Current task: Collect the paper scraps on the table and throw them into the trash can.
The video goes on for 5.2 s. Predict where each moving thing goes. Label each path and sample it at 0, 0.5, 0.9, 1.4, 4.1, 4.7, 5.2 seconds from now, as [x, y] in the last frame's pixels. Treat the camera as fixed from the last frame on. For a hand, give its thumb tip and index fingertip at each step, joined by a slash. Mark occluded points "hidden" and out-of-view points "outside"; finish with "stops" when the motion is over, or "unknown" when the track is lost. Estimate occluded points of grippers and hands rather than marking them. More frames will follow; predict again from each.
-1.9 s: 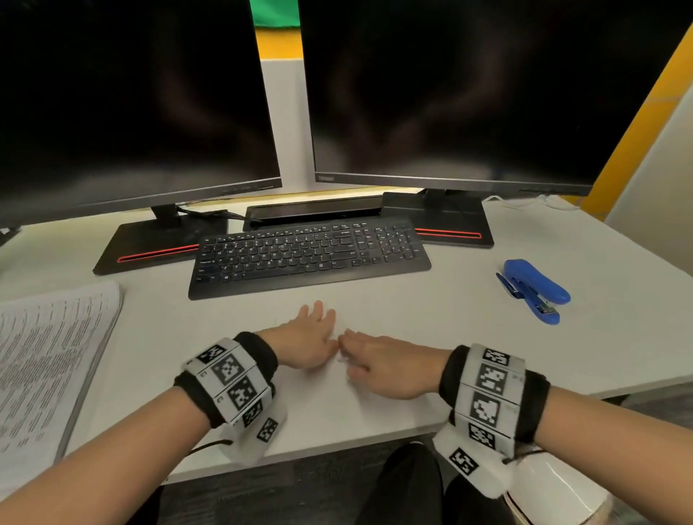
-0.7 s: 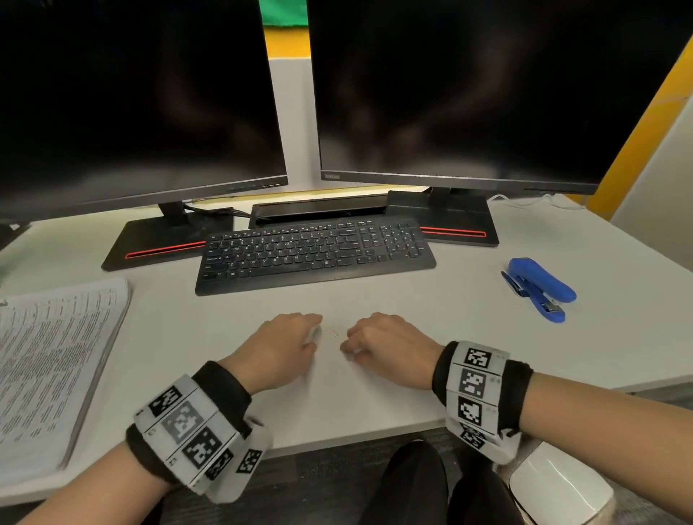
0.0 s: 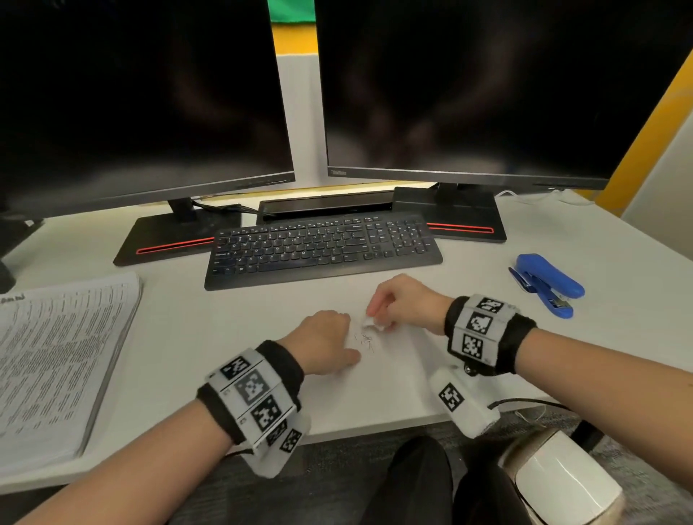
white paper scraps: [369, 324] [407, 305] [406, 300] [411, 303] hidden hidden hidden
white trash can swing lid: [565, 480] [565, 480] [565, 480] [565, 480] [592, 468] [578, 495] [578, 495]
left hand: [358, 351]/[343, 337] [367, 337]/[379, 331] [366, 323]/[379, 325] [362, 327]/[376, 333] [562, 451]/[567, 453] [594, 421]/[583, 423] [333, 373]/[308, 359]
right hand: [380, 325]/[372, 319] [408, 306]/[406, 299] [408, 301]/[406, 294] [414, 307]/[412, 298] [573, 468]/[565, 472] [563, 352]/[562, 367] [357, 338]/[332, 316]

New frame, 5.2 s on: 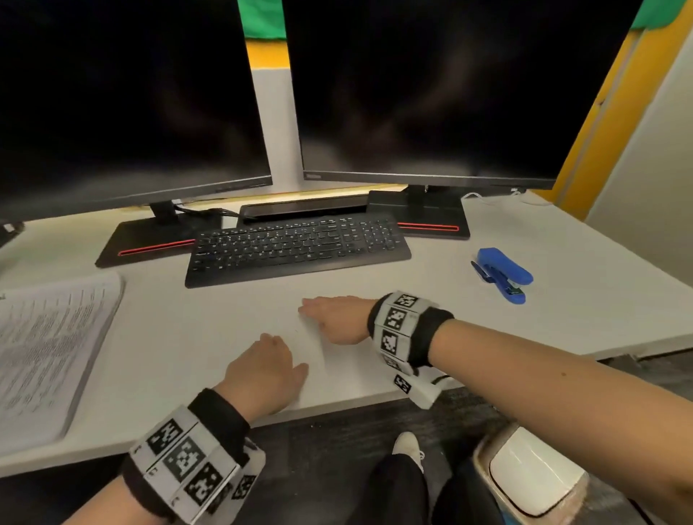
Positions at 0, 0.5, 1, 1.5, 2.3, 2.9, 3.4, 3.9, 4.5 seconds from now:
tiny thin scraps: hidden hidden [332, 338] [331, 338] [341, 336] [348, 335] stops
left hand: [305, 357]/[283, 346] [342, 337]/[339, 323] [301, 320]/[315, 304] [305, 321]/[321, 312] [318, 340]/[322, 333] [323, 332]/[338, 338] [318, 330]/[331, 333] [327, 345]/[334, 342] [332, 341]/[326, 346]
right hand: [328, 325]/[305, 306] [382, 324]/[368, 317] [336, 341]/[332, 327] [335, 337]/[336, 335] [335, 330]/[340, 323] [360, 315]/[360, 323] [350, 323]/[347, 327] [348, 330]/[341, 324] [360, 313]/[365, 321]

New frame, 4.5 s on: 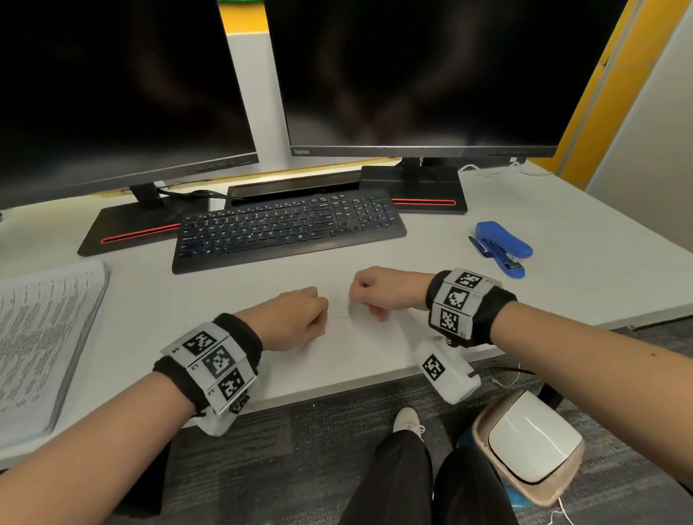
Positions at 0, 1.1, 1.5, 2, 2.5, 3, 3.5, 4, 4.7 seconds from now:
left hand: [325, 323]/[319, 329] [310, 322]/[316, 329] [310, 325]/[308, 332] [307, 301]/[305, 308] [310, 294]/[315, 301] [316, 298]/[318, 304] [309, 303]/[313, 307] [351, 308]/[355, 306] [352, 317]/[350, 319]
right hand: [353, 294]/[359, 302] [347, 305]/[338, 310] [339, 310]/[340, 311] [347, 298]/[353, 309] [346, 322]/[333, 316] [352, 311]/[344, 315] [355, 308]/[352, 312] [411, 302]/[407, 302] [454, 324]/[449, 326]

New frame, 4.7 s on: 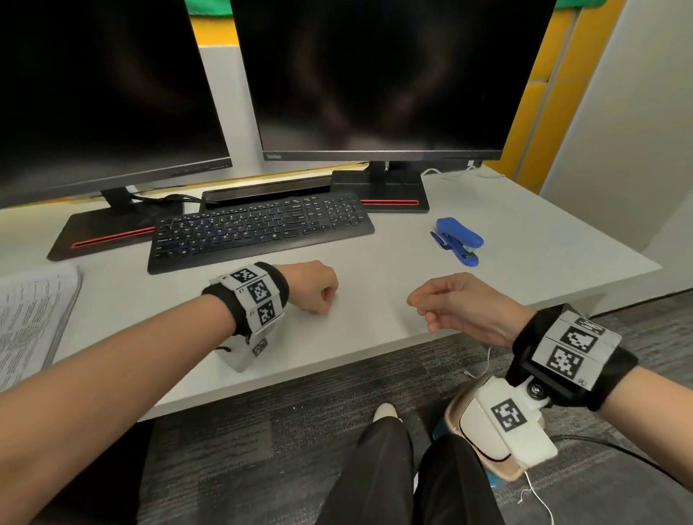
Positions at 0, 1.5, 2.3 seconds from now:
white trash can swing lid: [489, 432] [510, 410] [513, 400]
left hand: [324, 305]/[323, 307] [491, 402]/[492, 407] [485, 395]/[487, 400]
right hand: [414, 304]/[409, 305] [499, 416]/[493, 420] [497, 407]/[490, 400]

